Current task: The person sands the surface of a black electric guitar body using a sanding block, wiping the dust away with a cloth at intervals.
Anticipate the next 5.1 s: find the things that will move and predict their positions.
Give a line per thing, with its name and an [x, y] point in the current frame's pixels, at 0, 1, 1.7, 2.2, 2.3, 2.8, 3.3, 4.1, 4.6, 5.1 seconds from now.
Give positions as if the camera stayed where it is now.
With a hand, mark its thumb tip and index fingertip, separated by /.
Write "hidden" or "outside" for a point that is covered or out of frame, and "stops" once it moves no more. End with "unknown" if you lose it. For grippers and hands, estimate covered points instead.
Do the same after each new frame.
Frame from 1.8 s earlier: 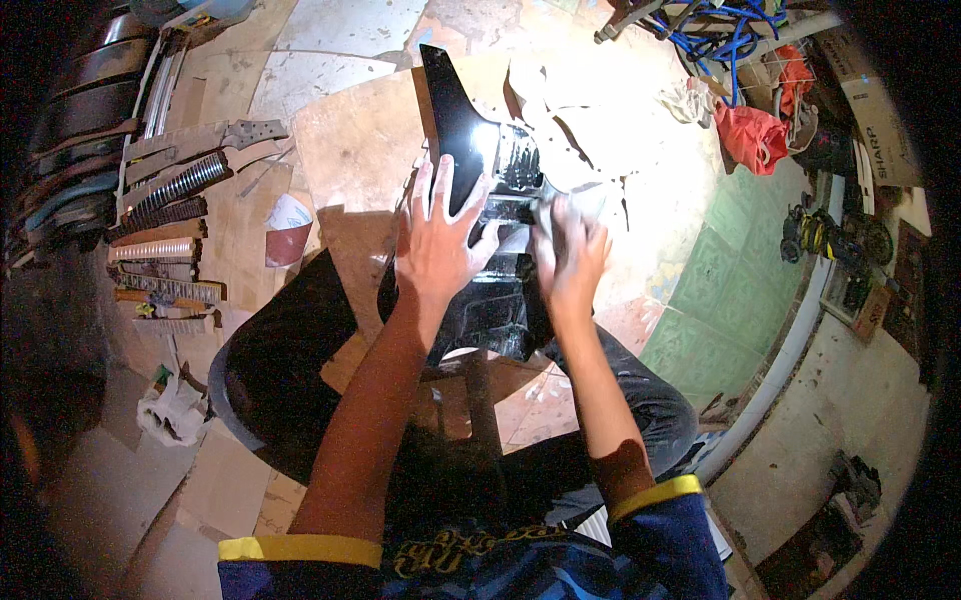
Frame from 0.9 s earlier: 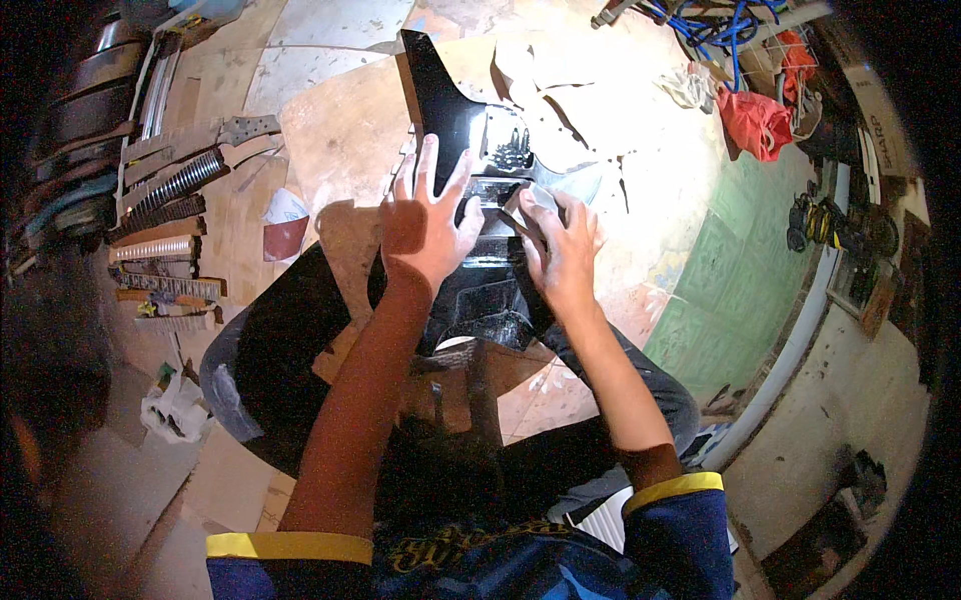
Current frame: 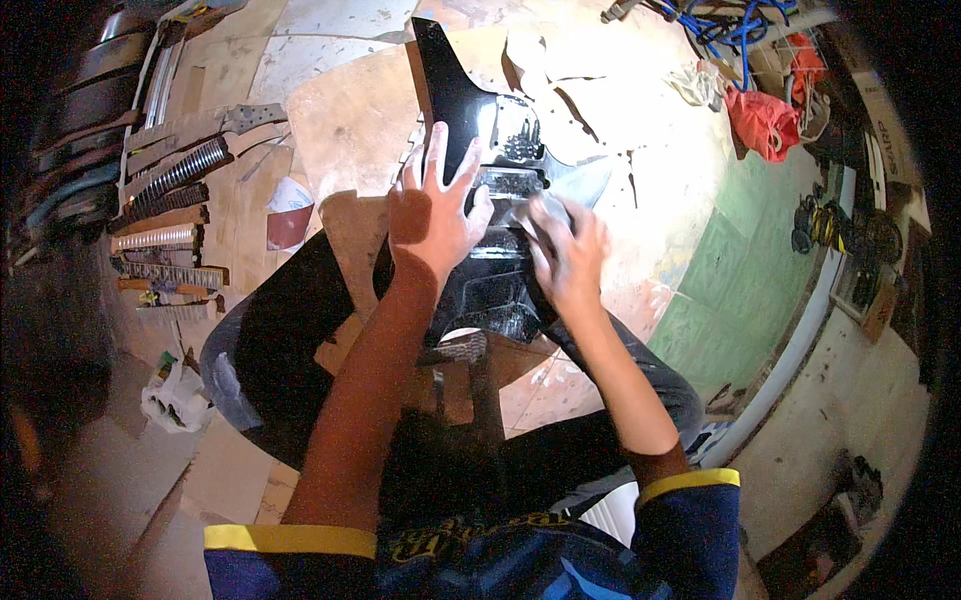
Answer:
grey sanding block: [538, 213] [530, 209] [534, 214] [538, 225] [534, 217] [538, 226] [534, 241] [567, 191] [546, 221] [549, 225]
right hand: [538, 243]/[534, 207] [532, 245]/[527, 208] [531, 243]/[528, 212] [531, 256]/[529, 221] [529, 254]/[528, 219] [529, 250]/[532, 217] [529, 253]/[534, 220] [548, 226]/[558, 191] [545, 237]/[551, 202] [548, 234]/[560, 208]

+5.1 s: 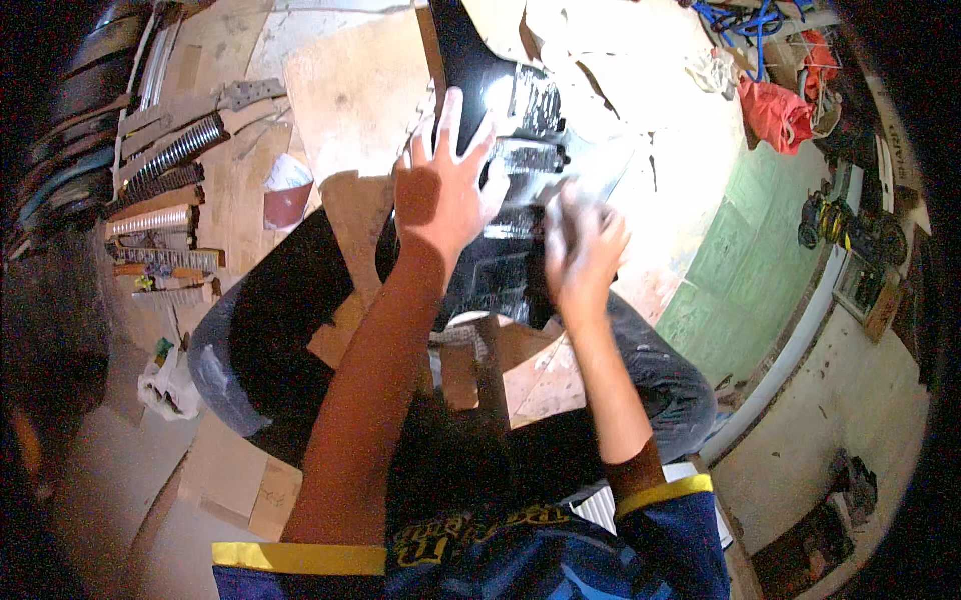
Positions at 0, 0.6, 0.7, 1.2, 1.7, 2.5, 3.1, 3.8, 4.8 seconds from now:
black electric guitar body: [503, 195] [497, 198] [498, 195] [501, 197] [506, 194] [526, 202] [505, 191] [503, 205] [511, 214]
grey sanding block: [563, 204] [562, 209] [567, 194] [539, 227] [602, 286] [638, 283] [603, 265] [579, 236] [567, 259]
left hand: [488, 170]/[492, 115] [498, 169]/[493, 125] [497, 167]/[492, 124] [492, 171]/[499, 120] [530, 234]/[536, 193] [511, 151]/[484, 108] [434, 163]/[420, 146] [471, 170]/[416, 148] [481, 176]/[424, 148]
right hand: [562, 214]/[575, 186] [562, 217]/[577, 183] [563, 215]/[577, 181] [547, 245]/[556, 216] [587, 300]/[615, 273] [622, 287]/[655, 264] [615, 260]/[617, 234] [567, 255]/[579, 225] [552, 266]/[560, 239]

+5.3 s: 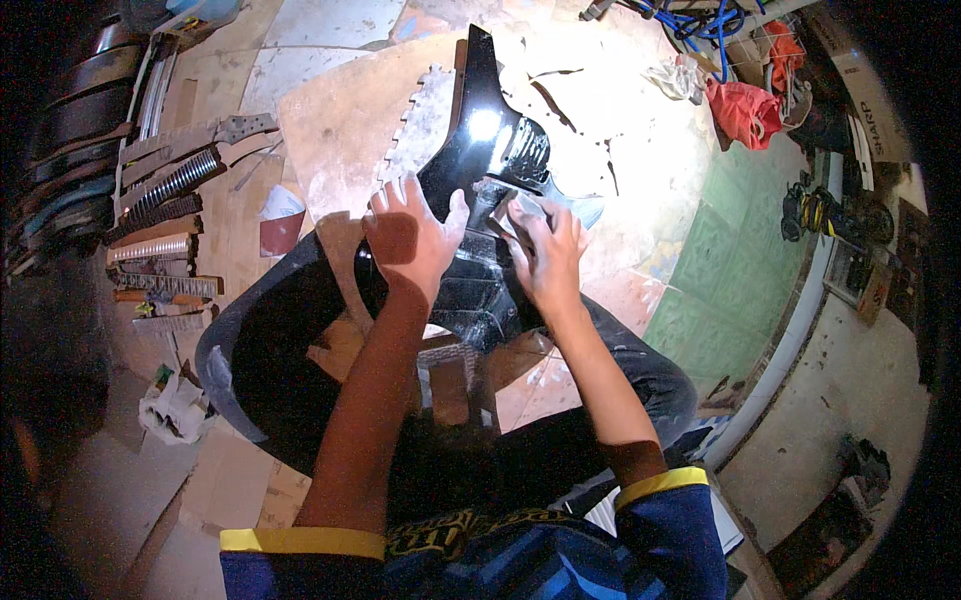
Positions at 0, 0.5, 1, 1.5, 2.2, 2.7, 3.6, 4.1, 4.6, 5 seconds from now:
grey sanding block: [517, 213] [537, 270] [522, 223] [527, 248] [515, 209] [529, 284] [524, 240] [518, 217] [522, 218] [528, 220]
right hand: [514, 251]/[514, 217] [525, 279]/[524, 252] [515, 254]/[516, 221] [517, 264]/[520, 236] [513, 243]/[520, 212] [519, 290]/[525, 263] [517, 259]/[528, 236] [510, 235]/[518, 206] [517, 233]/[526, 210] [521, 235]/[532, 208]

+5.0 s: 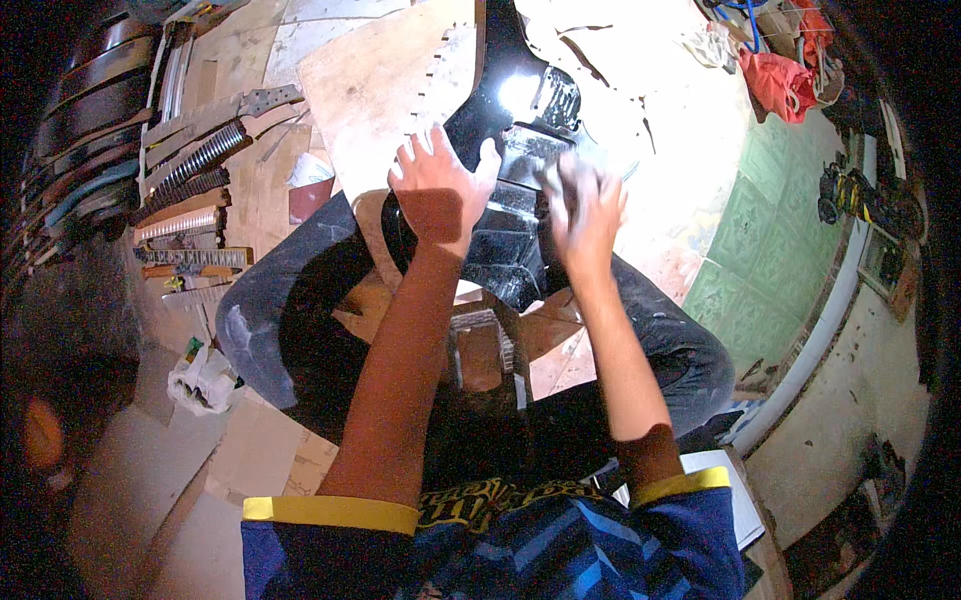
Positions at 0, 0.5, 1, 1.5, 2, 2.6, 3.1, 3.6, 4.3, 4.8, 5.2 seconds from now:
grey sanding block: [559, 174] [552, 237] [553, 261] [556, 214] [582, 163] [591, 196] [565, 244] [592, 203] [598, 197] [603, 185] [576, 184]
right hand: [552, 189]/[563, 162] [545, 253]/[557, 229] [543, 266]/[557, 241] [544, 232]/[556, 213] [573, 172]/[588, 155] [587, 198]/[607, 176] [564, 256]/[575, 236] [589, 221]/[604, 204] [600, 198]/[622, 183] [597, 197]/[618, 177] [575, 197]/[591, 175]

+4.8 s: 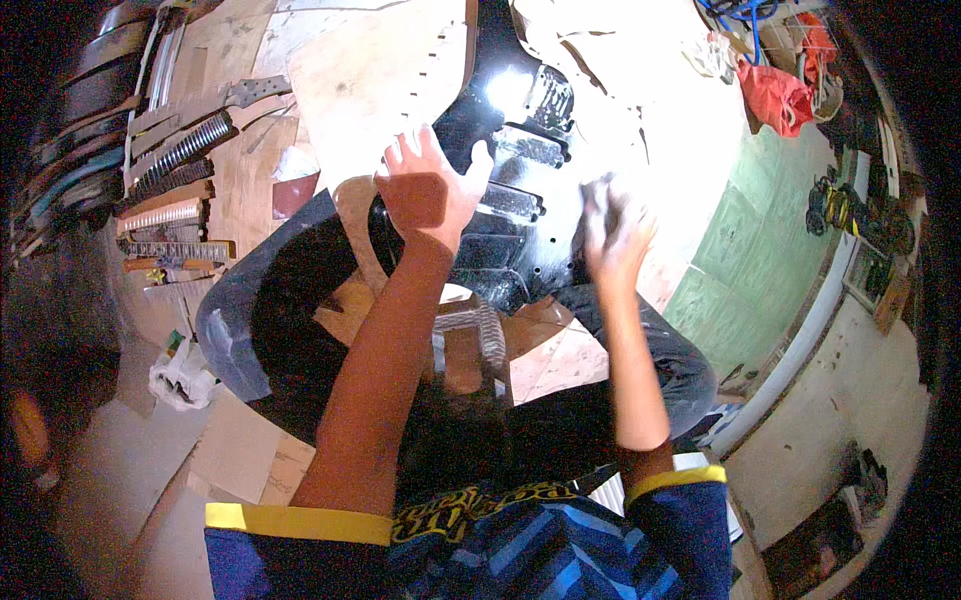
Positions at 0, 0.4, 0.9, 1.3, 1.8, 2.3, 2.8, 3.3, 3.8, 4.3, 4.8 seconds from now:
black electric guitar body: [502, 178] [504, 180] [513, 178] [512, 176] [508, 180] [521, 180] [541, 193] stops
grey sanding block: [599, 196] [573, 193] [632, 148] [597, 146] [575, 168] [688, 121] [749, 251] [749, 257] [757, 259] [747, 252] [746, 246]
left hand: [479, 145]/[422, 129] [478, 144]/[422, 129] [488, 146]/[430, 128] [488, 142]/[427, 123] [482, 148]/[425, 129] [472, 143]/[417, 108] [596, 252]/[588, 201] [570, 220]/[551, 158] [588, 158]/[571, 101] [566, 222]/[580, 161] [557, 311]/[578, 251]
right hand: [592, 207]/[614, 190] [570, 207]/[588, 185] [601, 164]/[622, 151] [582, 160]/[601, 142] [562, 184]/[576, 160] [676, 122]/[697, 107] [738, 257]/[773, 239] [736, 262]/[762, 245] [750, 258]/[773, 241] [739, 253]/[761, 234] [738, 249]/[761, 231]

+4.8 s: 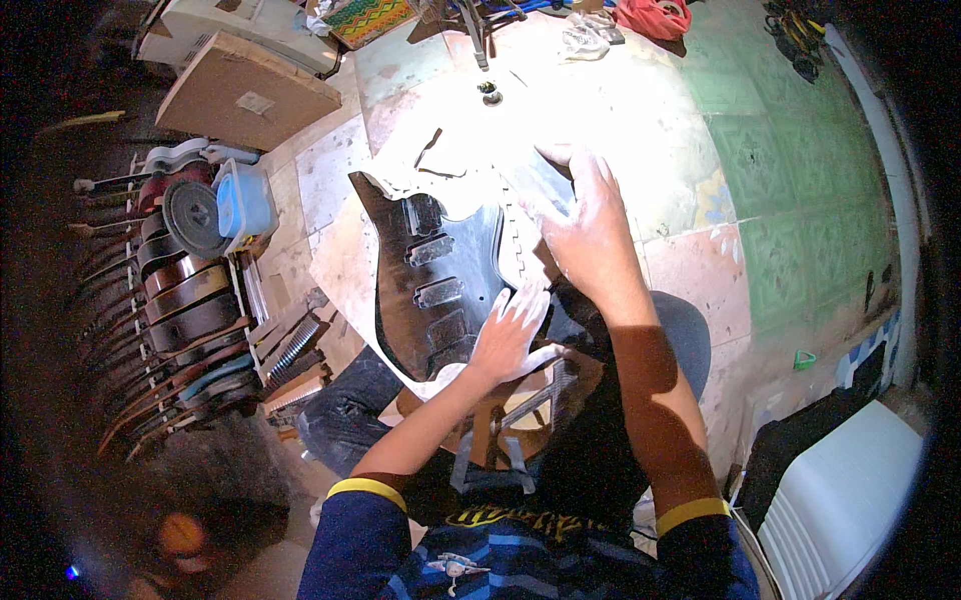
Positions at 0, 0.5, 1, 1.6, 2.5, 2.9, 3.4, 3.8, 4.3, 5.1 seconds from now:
black electric guitar body: [441, 277] [441, 277] [441, 277] [441, 277] [441, 277] [441, 277] [441, 277] [434, 276] [415, 278] [412, 279]
grey sanding block: [541, 181] [533, 182] [522, 181] [516, 180] [514, 183] [512, 184] [517, 191] [507, 247] [509, 251] [501, 241]
left hand: [556, 348]/[542, 291] [513, 314]/[468, 261] [511, 306]/[463, 261] [487, 296]/[442, 262] [518, 293]/[475, 251] [506, 281]/[460, 245] [456, 270]/[412, 251] [440, 281]/[396, 260] [449, 286]/[402, 257] [451, 284]/[404, 255]
right hand: [527, 194]/[548, 154] [517, 197]/[536, 151] [511, 199]/[528, 151] [503, 199]/[521, 151] [504, 201]/[519, 153] [502, 202]/[514, 155] [509, 206]/[522, 163] [508, 265]/[504, 234] [506, 261]/[502, 237] [503, 257]/[498, 229]

